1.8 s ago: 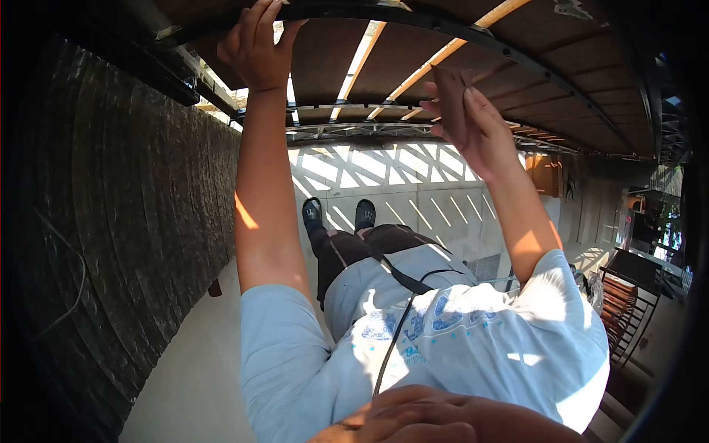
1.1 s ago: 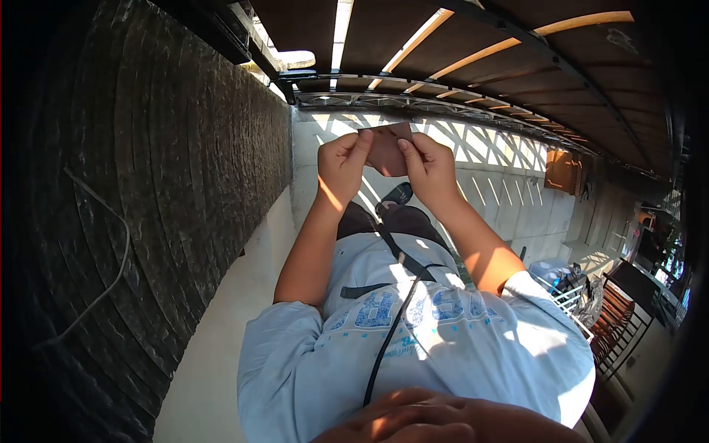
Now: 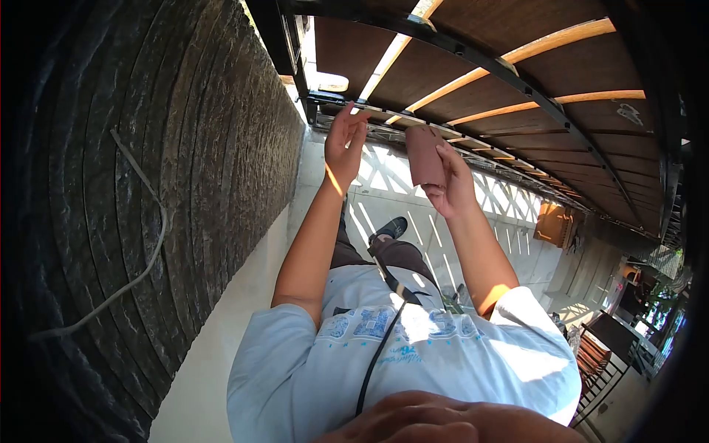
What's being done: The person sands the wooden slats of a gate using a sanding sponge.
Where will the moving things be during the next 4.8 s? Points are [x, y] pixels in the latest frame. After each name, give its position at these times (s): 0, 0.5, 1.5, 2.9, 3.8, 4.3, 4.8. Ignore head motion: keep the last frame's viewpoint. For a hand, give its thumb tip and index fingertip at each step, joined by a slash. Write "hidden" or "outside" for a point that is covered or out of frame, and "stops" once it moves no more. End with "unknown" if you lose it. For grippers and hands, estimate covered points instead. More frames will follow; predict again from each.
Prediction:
brown and blue sanding pad: [424, 156] [421, 118] outside hidden hidden hidden hidden
left hand: [361, 125]/[353, 103] [407, 112]/[411, 95] [321, 8]/[314, 9] unknown
right hand: [438, 147]/[425, 134] [425, 127]/[417, 97] [349, 11]/outside unknown

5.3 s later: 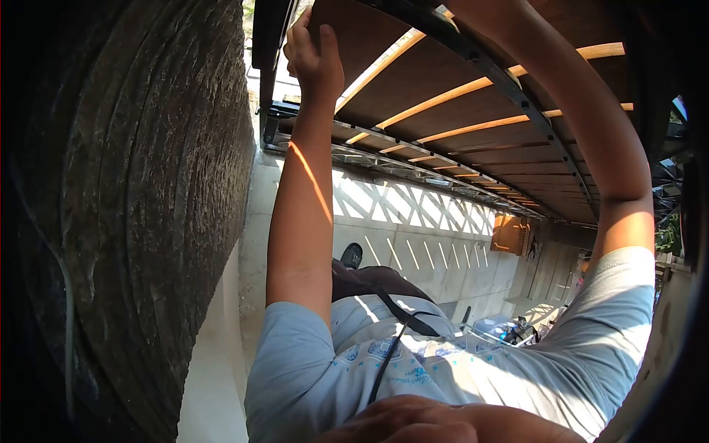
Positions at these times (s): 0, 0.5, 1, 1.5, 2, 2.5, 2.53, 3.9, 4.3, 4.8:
brown and blue sanding pad: hidden outside outside outside hidden hidden hidden [413, 314] [414, 320] [434, 305]
left hand: [330, 28]/[314, 8] [335, 25]/[313, 10] [331, 24]/[312, 11] [326, 24]/[310, 10] [323, 25]/[310, 12] [343, 163]/[337, 146] [341, 195]/[335, 181] outside outside outside/[522, 438]
right hand: outside outside outside outside outside outside outside [409, 312]/[410, 319] [410, 317]/[409, 323] [432, 305]/[433, 312]

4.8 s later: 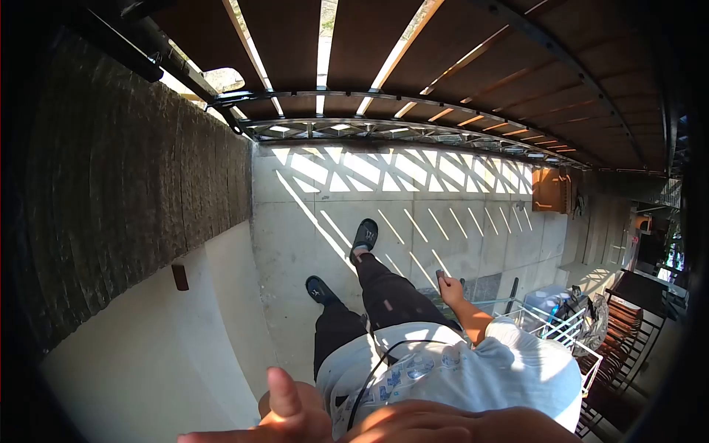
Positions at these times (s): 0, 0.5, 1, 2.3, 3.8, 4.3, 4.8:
brown and blue sanding pad: [441, 279] [445, 230] [425, 252] hidden hidden hidden hidden
left hand: outside [337, 349]/[315, 343] [284, 333]/[276, 311] outside outside outside unknown
right hand: [438, 279]/[442, 287] [451, 221]/[446, 232] [428, 247]/[418, 255] unknown

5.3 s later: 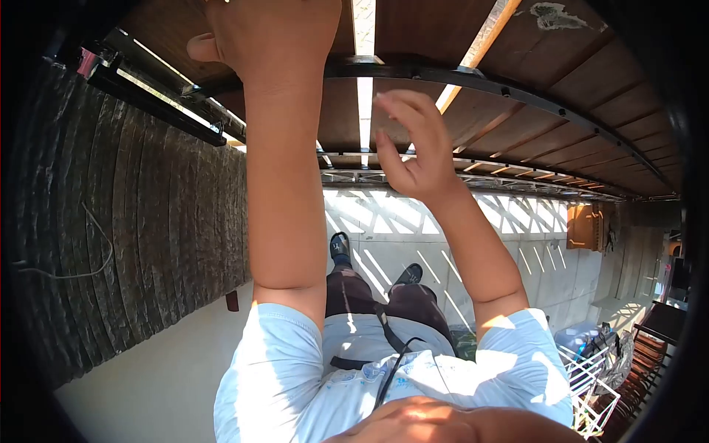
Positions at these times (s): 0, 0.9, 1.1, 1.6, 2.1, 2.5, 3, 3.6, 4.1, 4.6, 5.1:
left hand: outside outside outside outside outside outside outside outside outside outside [315, 22]/[319, 7]
right hand: [381, 133]/[376, 99] [487, 293]/[487, 284] [488, 244]/[486, 232] [519, 160]/[522, 145] [498, 241]/[494, 227] [506, 260]/[506, 248] [497, 267]/[496, 258] [502, 273]/[501, 268] stops

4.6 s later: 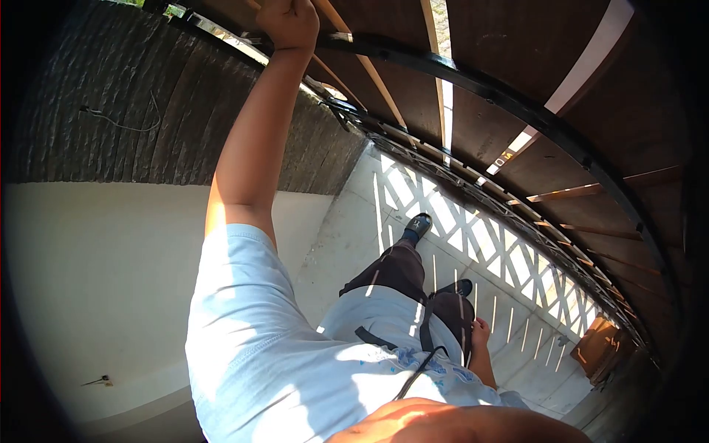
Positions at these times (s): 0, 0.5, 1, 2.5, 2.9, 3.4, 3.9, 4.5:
brown and blue sanding pad: hidden [315, 6] [317, 30] [349, 45] [383, 307] [342, 349] [251, 340] [348, 325]
left hand: outside [300, 5]/outside [321, 42]/[324, 28] [346, 66]/[345, 56] [370, 300]/[385, 303] [327, 346]/[333, 337] [247, 330]/[246, 329] [279, 325]/[285, 317]
right hand: [472, 322]/[475, 318] [473, 323]/[476, 318] [467, 317]/[471, 312] [479, 310]/[483, 304] [447, 313]/[442, 299] [348, 343]/[348, 333] [246, 335]/[248, 331] [353, 318]/[347, 320]

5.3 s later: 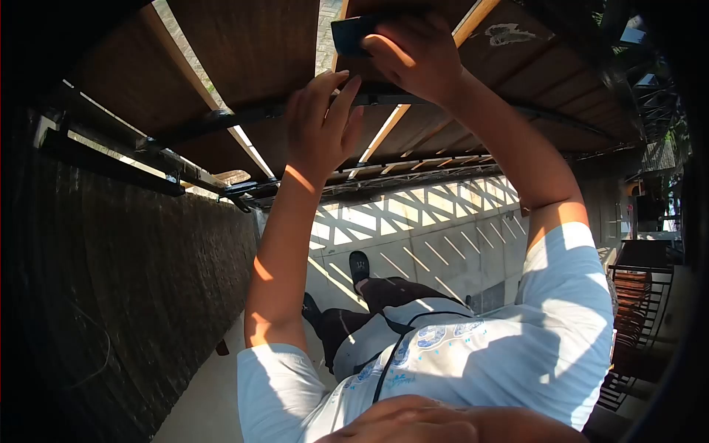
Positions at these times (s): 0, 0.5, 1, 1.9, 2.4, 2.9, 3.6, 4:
brown and blue sanding pad: [359, 34] [359, 23] outside [363, 17] [370, 23] [460, 80] [443, 26] [447, 36]
left hand: [358, 106]/[356, 81] [286, 122]/[273, 111] [199, 138]/[189, 137] [328, 355]/[327, 345] [346, 357]/[345, 349] [337, 372]/[337, 364] [354, 176]/[362, 146] [342, 113]/[332, 75]
right hand: [376, 39]/[355, 29] [369, 40]/[368, 28] [365, 9]/outside [380, 29]/[379, 16] [382, 37]/[373, 27] [456, 88]/[453, 79] [441, 49]/[433, 44] [448, 51]/[434, 58]

